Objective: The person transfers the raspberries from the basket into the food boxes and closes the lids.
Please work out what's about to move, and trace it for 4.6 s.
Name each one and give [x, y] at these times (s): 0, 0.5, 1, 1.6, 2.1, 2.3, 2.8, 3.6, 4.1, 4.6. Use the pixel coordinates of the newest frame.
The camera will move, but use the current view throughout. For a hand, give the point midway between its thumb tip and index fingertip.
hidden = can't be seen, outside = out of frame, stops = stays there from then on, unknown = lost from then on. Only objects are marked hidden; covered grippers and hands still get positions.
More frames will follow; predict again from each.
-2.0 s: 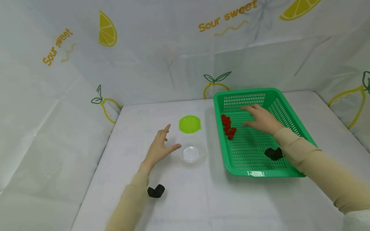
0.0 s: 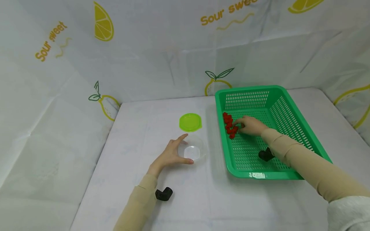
red raspberry: [236, 128] [237, 129] [237, 125] [230, 119] [213, 118] [206, 118] [195, 125] [185, 140] [186, 143] [188, 149]
right hand: [240, 129] [241, 130] [242, 125] [235, 118] [217, 119] [210, 119] [198, 125] [189, 141] [191, 144] [191, 144]

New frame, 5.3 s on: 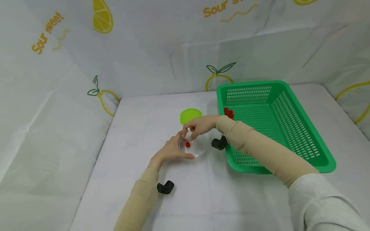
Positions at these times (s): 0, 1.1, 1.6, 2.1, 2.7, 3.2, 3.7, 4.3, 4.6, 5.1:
red raspberry: [235, 128] [235, 128] [235, 128] [235, 127] [237, 127] [238, 124] [236, 118] [220, 118] [207, 120] [196, 128]
right hand: [191, 139] [232, 116] [239, 122] [241, 126] [242, 128] [242, 124] [240, 118] [223, 118] [210, 120] [198, 129]

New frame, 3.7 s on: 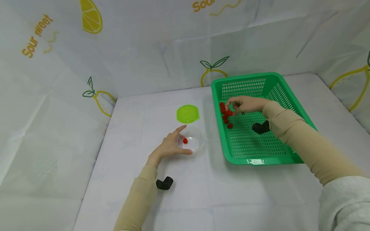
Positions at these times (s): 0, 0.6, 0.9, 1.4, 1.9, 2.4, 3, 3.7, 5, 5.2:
red raspberry: [230, 113] [213, 113] [201, 116] [190, 125] [187, 132] [190, 134] [197, 141] stops
right hand: [235, 112] [217, 113] [205, 116] [193, 125] [191, 132] [193, 135] [194, 134] [194, 135] [215, 116] [223, 115]

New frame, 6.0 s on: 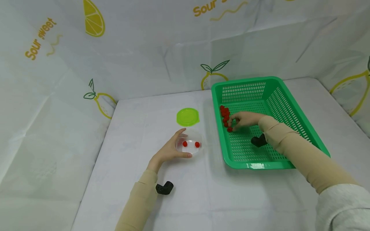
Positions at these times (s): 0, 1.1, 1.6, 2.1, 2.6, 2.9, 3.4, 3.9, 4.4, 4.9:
red raspberry: [230, 130] [231, 130] [232, 124] [224, 117] [204, 121] [195, 125] [191, 130] [189, 135] stops
right hand: [236, 129] [237, 131] [237, 125] [229, 117] [209, 121] [199, 124] [195, 130] [194, 136] [195, 136] [196, 135]

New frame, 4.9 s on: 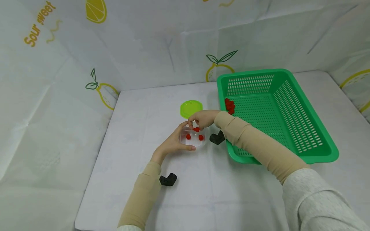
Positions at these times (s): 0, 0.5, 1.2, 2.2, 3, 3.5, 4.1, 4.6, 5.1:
right hand: [201, 129] [201, 129] [200, 125] [236, 107] [238, 114] [238, 118] stops

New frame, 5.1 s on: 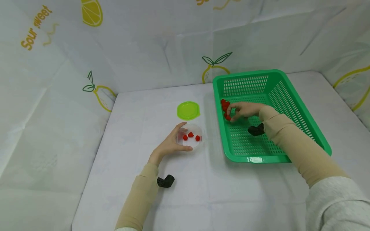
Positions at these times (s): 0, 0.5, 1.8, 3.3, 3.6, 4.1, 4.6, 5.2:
red raspberry: [228, 118] [228, 115] [206, 114] [189, 129] [191, 130] [192, 131] [195, 134] [195, 134]
right hand: [234, 118] [234, 115] [212, 114] [194, 130] [196, 131] stops

